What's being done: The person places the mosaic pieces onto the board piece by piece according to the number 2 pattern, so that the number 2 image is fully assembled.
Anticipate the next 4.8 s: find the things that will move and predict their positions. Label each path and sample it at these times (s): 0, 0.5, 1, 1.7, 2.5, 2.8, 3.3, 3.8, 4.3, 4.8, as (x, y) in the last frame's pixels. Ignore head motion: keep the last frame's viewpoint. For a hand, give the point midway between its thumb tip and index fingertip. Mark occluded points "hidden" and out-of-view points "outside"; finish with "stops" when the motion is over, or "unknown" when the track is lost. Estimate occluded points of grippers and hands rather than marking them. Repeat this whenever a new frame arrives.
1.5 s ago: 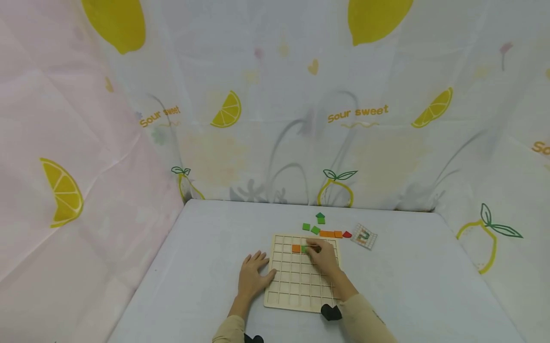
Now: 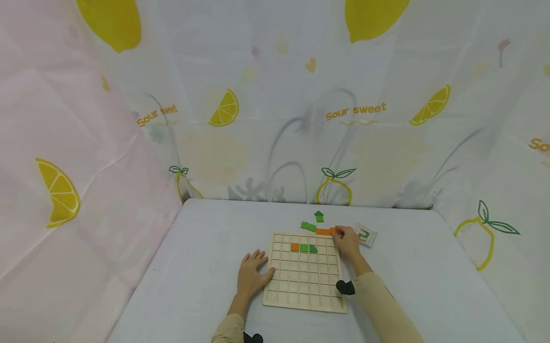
orange square tile: (333, 231) (334, 232) (339, 235) (342, 238) (339, 232) stops
right hand: (331, 231) (326, 229) (331, 234) (336, 239) (333, 232) (317, 226) (308, 228) (315, 223) (311, 217) (312, 222)

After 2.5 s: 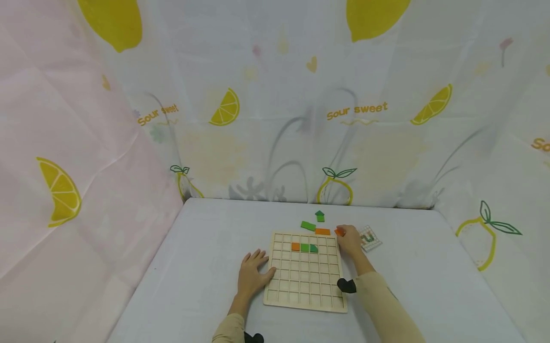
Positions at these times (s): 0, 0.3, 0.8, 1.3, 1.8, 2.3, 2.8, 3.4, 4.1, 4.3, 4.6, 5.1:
dark green quarter-circle tile: (320, 212) (320, 212) (320, 212) (320, 212) (318, 214) (316, 217) (319, 219) (333, 232) (319, 255) (316, 254) (310, 252) (306, 254)
right hand: (334, 232) (317, 226) (309, 228) (316, 223) (312, 217) (313, 222) (314, 222) (323, 232) (315, 254) (311, 256) (312, 253) (300, 253)

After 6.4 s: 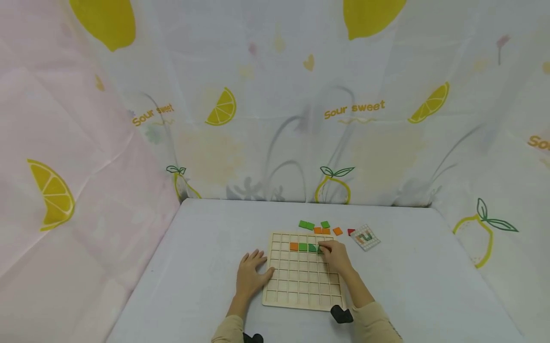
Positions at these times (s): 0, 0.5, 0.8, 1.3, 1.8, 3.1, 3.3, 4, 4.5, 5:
dark green quarter-circle tile: (321, 249) (320, 251) (318, 253) (316, 252) (314, 253) hidden hidden (313, 255) stops
right hand: (314, 248) (312, 249) (311, 251) (309, 252) (307, 254) stops

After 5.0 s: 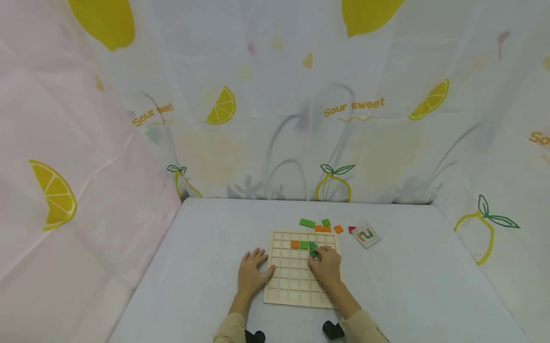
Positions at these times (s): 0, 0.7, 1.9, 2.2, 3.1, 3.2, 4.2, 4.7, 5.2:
right hand: (307, 255) (307, 256) (308, 255) (308, 260) (306, 266) (306, 266) (306, 265) (321, 235) unknown

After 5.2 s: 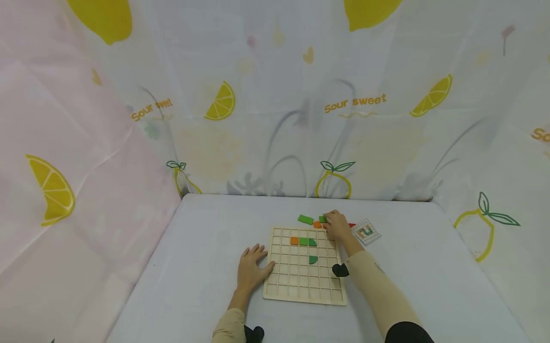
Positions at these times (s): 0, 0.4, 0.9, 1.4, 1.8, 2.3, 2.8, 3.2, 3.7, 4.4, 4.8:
green square tile: (324, 219) (324, 219) (325, 217) (326, 218) (314, 243) (313, 249) stops

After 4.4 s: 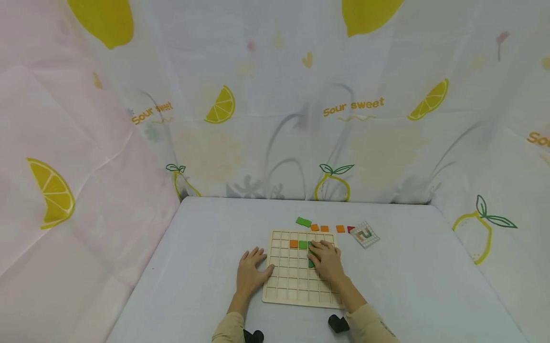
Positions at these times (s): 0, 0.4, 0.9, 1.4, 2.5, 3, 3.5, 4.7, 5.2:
green square tile: (307, 223) (307, 223) (307, 223) (307, 223) (307, 223) (307, 223) (307, 223) (300, 262) (302, 262)
right hand: (304, 252) (306, 256) (307, 267) (303, 271) (311, 231) (302, 221) (302, 225) (294, 265) (293, 265)

